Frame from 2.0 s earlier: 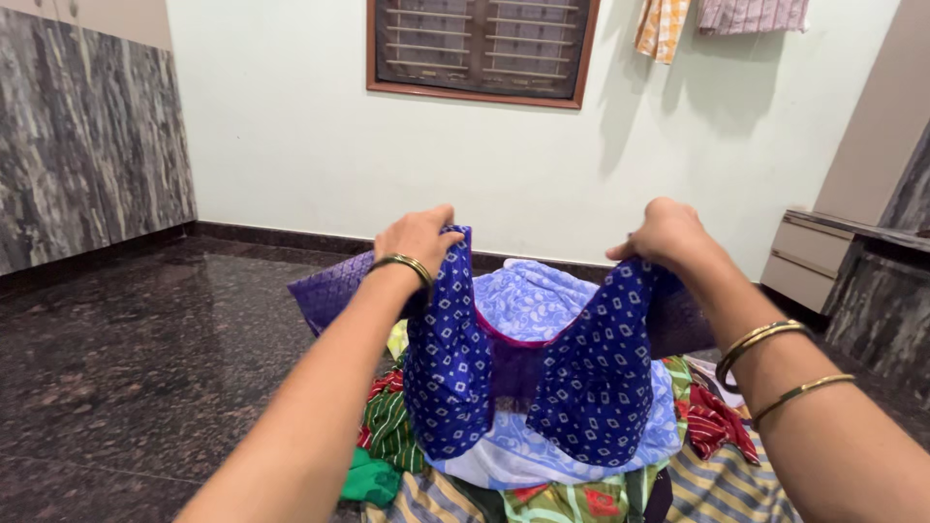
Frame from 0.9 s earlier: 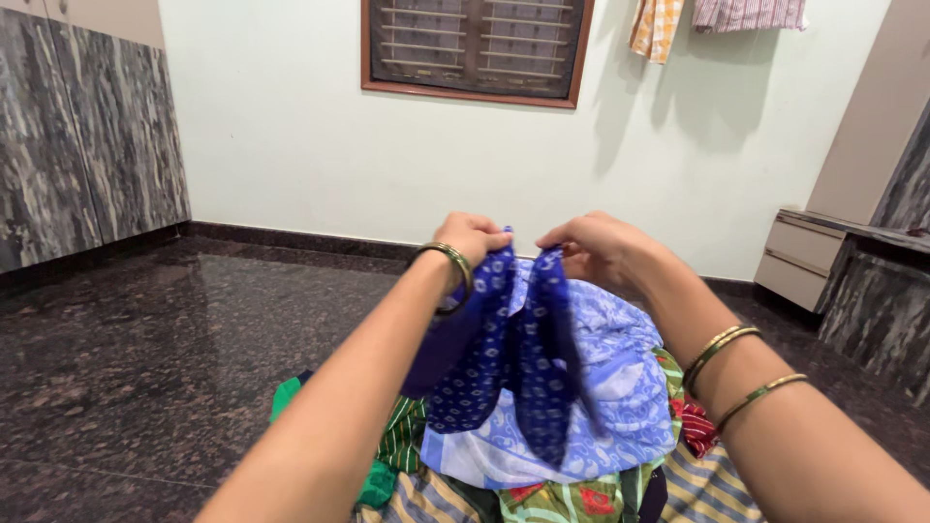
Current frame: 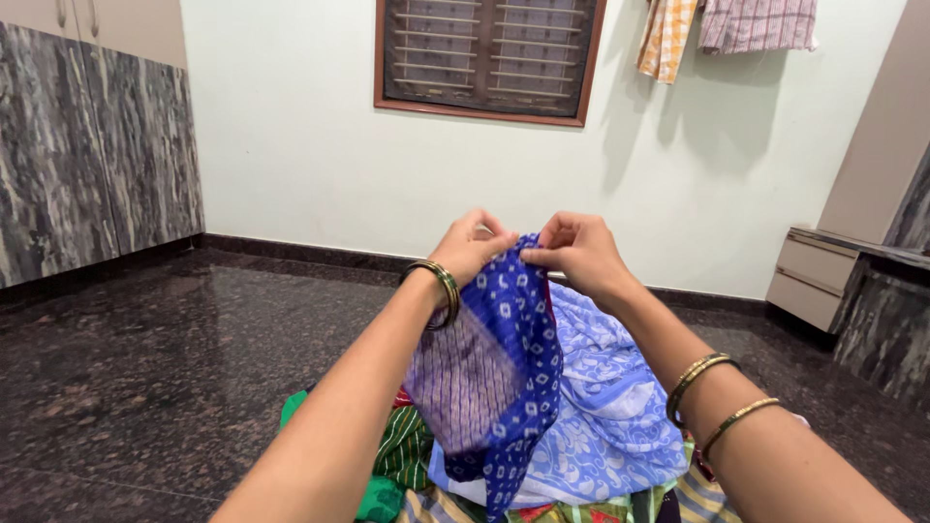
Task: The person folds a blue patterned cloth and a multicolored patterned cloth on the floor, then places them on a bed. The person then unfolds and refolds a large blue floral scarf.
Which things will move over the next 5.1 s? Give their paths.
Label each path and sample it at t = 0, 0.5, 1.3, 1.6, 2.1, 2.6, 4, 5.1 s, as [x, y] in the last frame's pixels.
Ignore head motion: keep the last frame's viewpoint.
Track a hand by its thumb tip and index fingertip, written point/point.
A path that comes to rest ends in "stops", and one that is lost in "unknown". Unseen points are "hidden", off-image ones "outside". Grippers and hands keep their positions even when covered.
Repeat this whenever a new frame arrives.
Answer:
dark blue patterned blouse: [501, 366] [542, 334] [474, 371] [513, 357] [476, 353] [451, 342] [599, 349] [575, 352]
left hand: [515, 235]/[506, 237] [467, 288]/[458, 282] [495, 242]/[497, 226] [476, 232]/[475, 220] [450, 211]/[448, 205] [447, 207]/[440, 200] [532, 306]/[556, 331] [548, 296]/[557, 274]
right hand: [527, 255]/[543, 252] [569, 229]/[575, 209] [540, 297]/[528, 296] [540, 288]/[546, 271] [536, 293]/[538, 279] [532, 297]/[542, 297] [615, 216]/[585, 182] [640, 236]/[615, 210]

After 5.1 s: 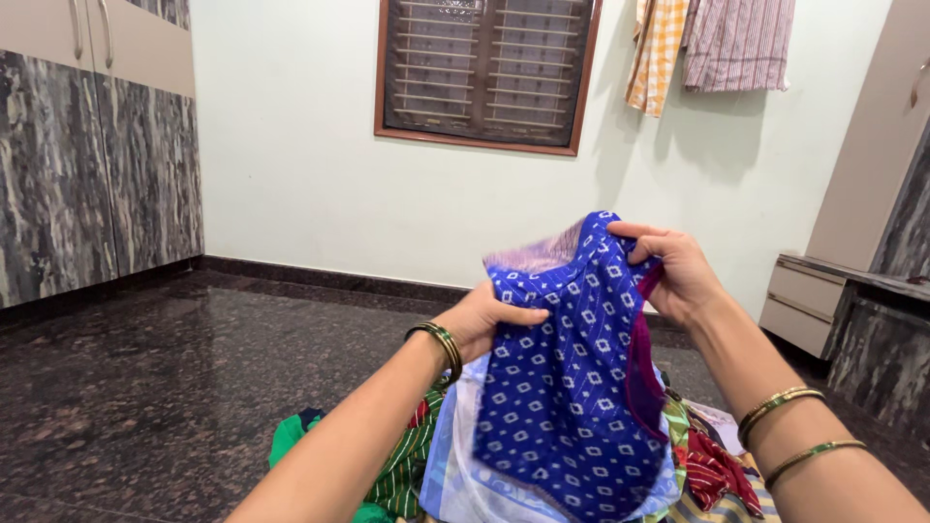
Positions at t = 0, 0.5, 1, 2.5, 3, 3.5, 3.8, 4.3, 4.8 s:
dark blue patterned blouse: [571, 370] [532, 351] [545, 347] [211, 393] [173, 491] outside outside outside outside
left hand: [544, 314]/[553, 293] [514, 279]/[518, 263] [540, 311]/[535, 253] [189, 352]/[185, 329] [81, 501]/[110, 466] outside outside outside outside
right hand: [633, 257]/[608, 232] [628, 271]/[605, 250] [634, 273]/[611, 255] [342, 285]/[339, 284] [265, 458]/[255, 433] outside outside outside outside

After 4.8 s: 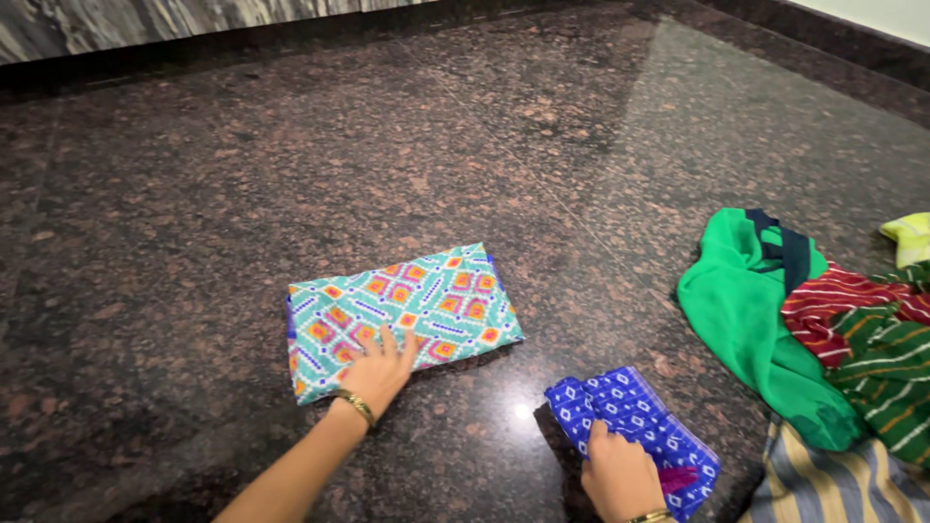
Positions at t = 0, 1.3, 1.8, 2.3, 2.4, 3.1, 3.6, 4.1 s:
dark blue patterned blouse: [632, 433] [605, 404] [484, 356] hidden hidden hidden [454, 382] [468, 353]
folded teal multicolored patterned cloth: [403, 317] [429, 356] [361, 317] [414, 333] [411, 327] [428, 328] [396, 311] [392, 302]
left hand: [390, 359]/[402, 328] [409, 320]/[418, 245] [404, 334]/[425, 244] [520, 411]/[539, 352] [511, 408]/[533, 346] [463, 429]/[489, 412] [437, 419]/[446, 394] [425, 380]/[432, 343]
right hand: [591, 459]/[601, 439] [621, 401]/[633, 386] [414, 367]/[440, 343] [457, 413]/[459, 366] [469, 410]/[472, 362] [518, 396]/[529, 385] [507, 330]/[517, 337] [510, 311]/[528, 302]

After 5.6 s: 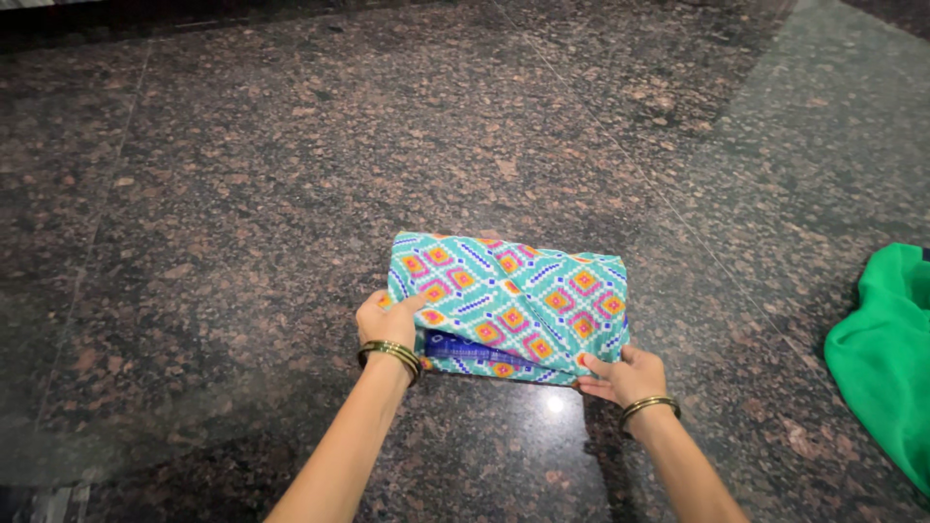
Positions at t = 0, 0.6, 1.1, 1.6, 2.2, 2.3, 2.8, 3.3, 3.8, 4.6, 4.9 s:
dark blue patterned blouse: [468, 350] hidden hidden [458, 400] outside outside hidden hidden hidden hidden hidden
folded teal multicolored patterned cloth: [509, 307] [501, 312] [506, 316] [520, 350] outside hidden hidden hidden hidden hidden hidden
left hand: [422, 300]/[412, 296] [480, 318]/[495, 260] [464, 308]/[379, 288] [440, 275]/[381, 272] unknown
right hand: [589, 358]/[593, 354] [508, 298]/[510, 258] [565, 324]/[610, 295] [584, 317]/[614, 331] outside outside unknown

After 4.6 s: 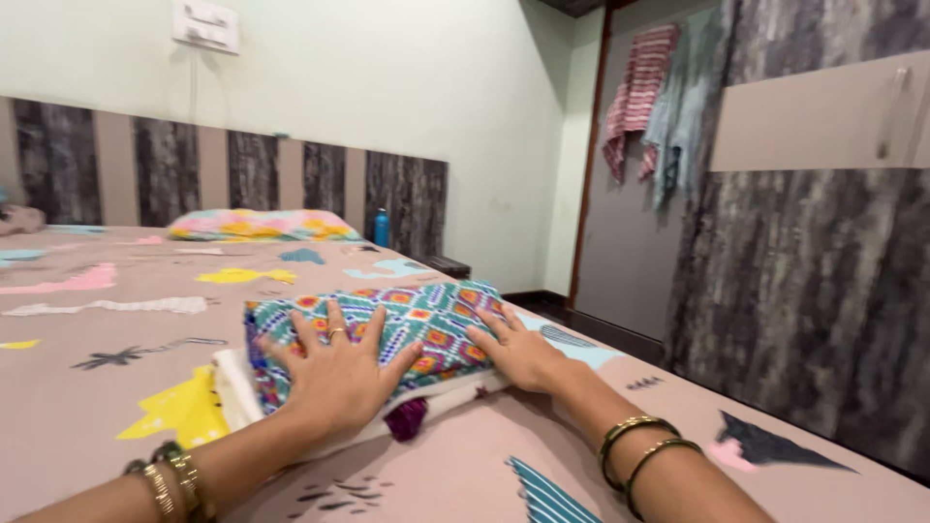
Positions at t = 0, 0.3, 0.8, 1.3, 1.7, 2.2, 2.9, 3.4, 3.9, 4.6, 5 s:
left hand: [416, 351]/[376, 306] [563, 448]/[518, 360] unknown
right hand: [490, 352]/[467, 330] [638, 422]/[620, 356] unknown

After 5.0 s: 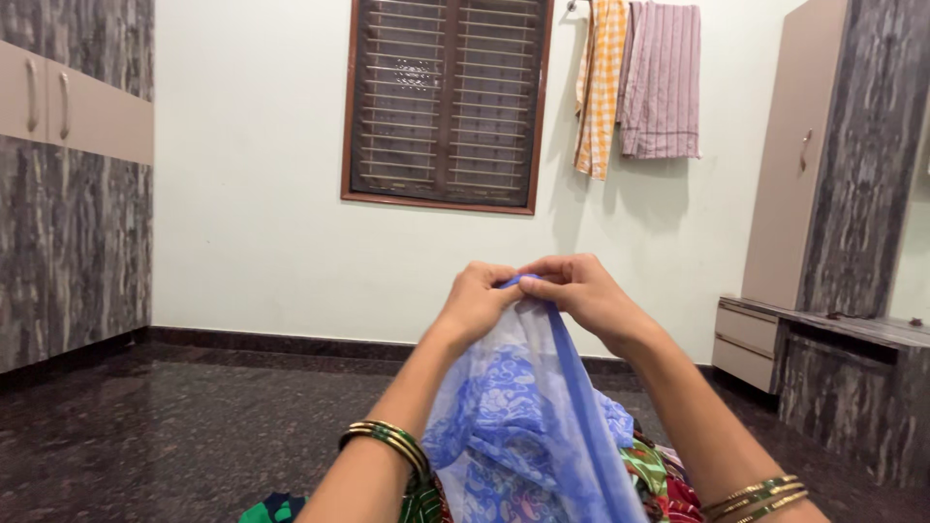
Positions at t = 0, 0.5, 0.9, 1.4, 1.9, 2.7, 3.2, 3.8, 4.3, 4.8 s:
light blue floral scarf: [516, 414] [545, 405] [524, 386] [482, 406] [482, 425] [479, 439] [495, 444] [480, 413] [509, 404] [510, 365]
left hand: [529, 290]/[528, 291] [470, 317]/[457, 317] [290, 249]/[330, 258] [413, 270]/[414, 269] [513, 297]/[508, 304] [402, 302]/[399, 316] [507, 307]/[504, 305] [395, 257]/[394, 277] [356, 306]/[365, 328] [366, 187]/[362, 171]
right hand: [524, 283]/[513, 282] [660, 256]/[649, 247] [670, 291]/[657, 294] [660, 322]/[671, 315] [483, 316]/[474, 308] [669, 309]/[677, 322] [501, 307]/[491, 318] [610, 315]/[598, 325] [745, 274]/[747, 255] [680, 270]/[688, 251]

